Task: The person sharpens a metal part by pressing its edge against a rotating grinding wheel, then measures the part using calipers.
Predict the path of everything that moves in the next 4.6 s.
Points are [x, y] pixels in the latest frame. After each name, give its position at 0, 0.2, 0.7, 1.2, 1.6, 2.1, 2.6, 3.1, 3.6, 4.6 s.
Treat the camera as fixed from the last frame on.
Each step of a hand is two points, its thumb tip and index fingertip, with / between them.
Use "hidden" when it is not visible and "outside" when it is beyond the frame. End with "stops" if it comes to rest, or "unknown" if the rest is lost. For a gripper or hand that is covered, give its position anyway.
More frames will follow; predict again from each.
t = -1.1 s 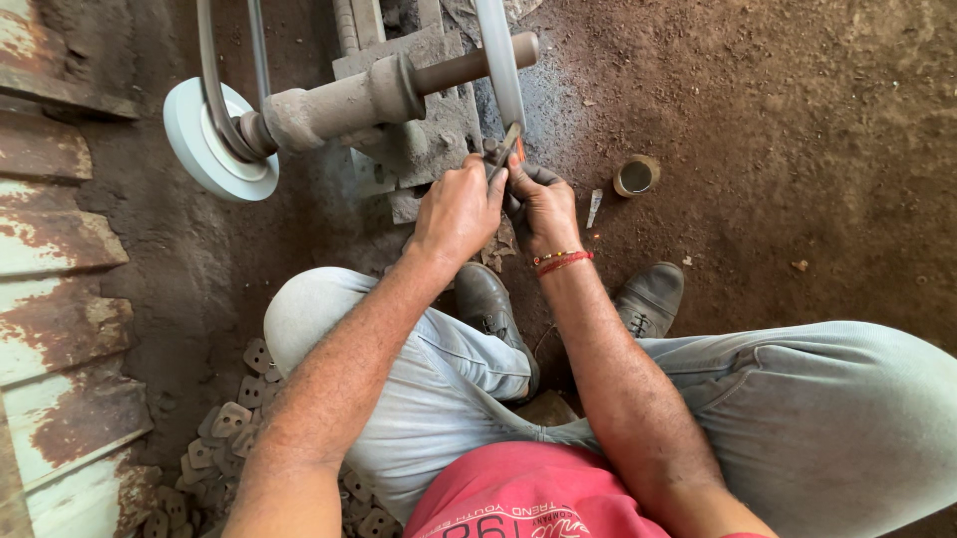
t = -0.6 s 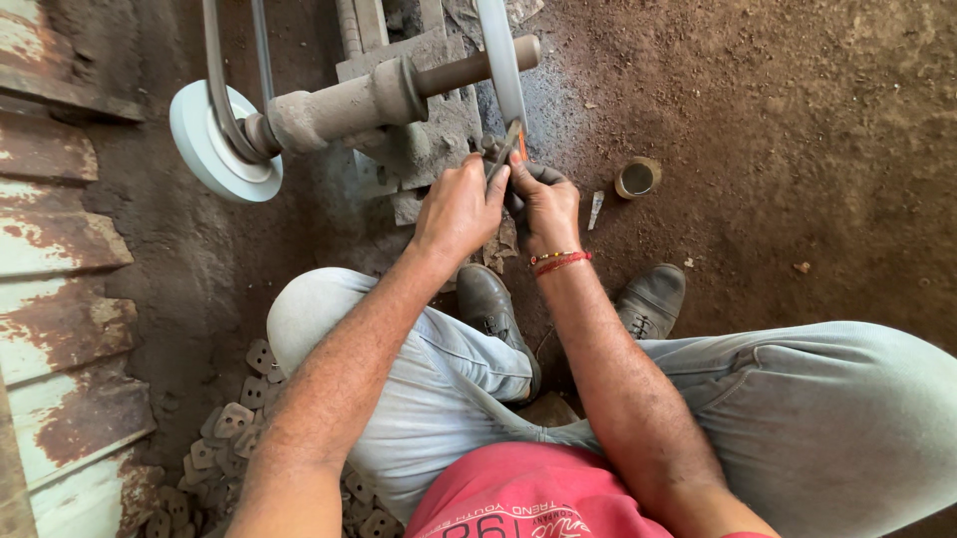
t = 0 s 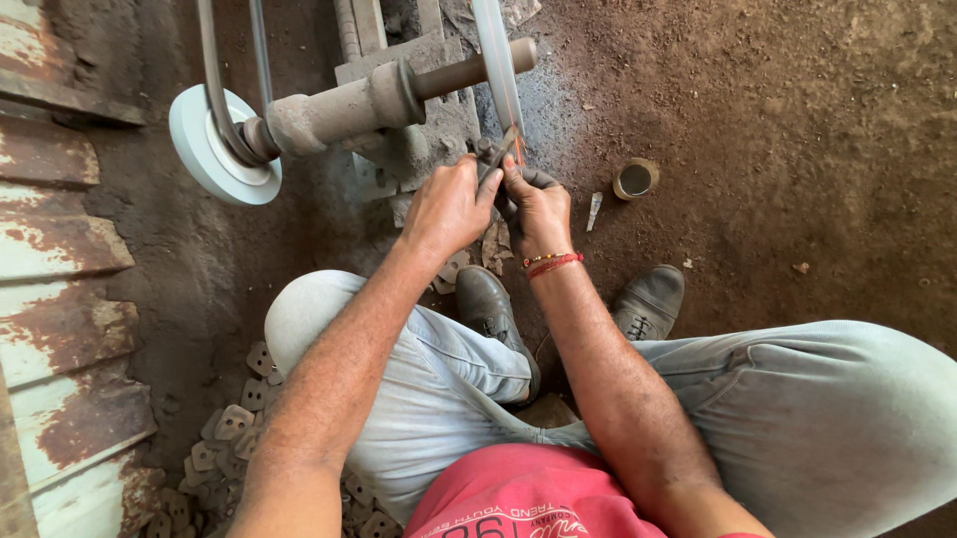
flat dark metal plate: [501, 152] [500, 152] [501, 149] [499, 151] [500, 150] [502, 151] [501, 150] [500, 150] [504, 157] [534, 205]
left hand: [499, 173]/[476, 179] [498, 173]/[476, 179] [500, 171]/[478, 181] [499, 173]/[475, 185] [500, 174]/[475, 184] [500, 174]/[474, 184] [501, 174]/[475, 183] [499, 175]/[474, 185] [509, 176]/[480, 181] [555, 241]/[517, 194]
right hand: [512, 161]/[505, 169] [512, 162]/[506, 170] [512, 157]/[507, 168] [509, 158]/[506, 171] [511, 159]/[506, 169] [512, 161]/[507, 171] [512, 160]/[508, 172] [510, 161]/[507, 171] [524, 156]/[511, 160] [529, 196]/[504, 179]

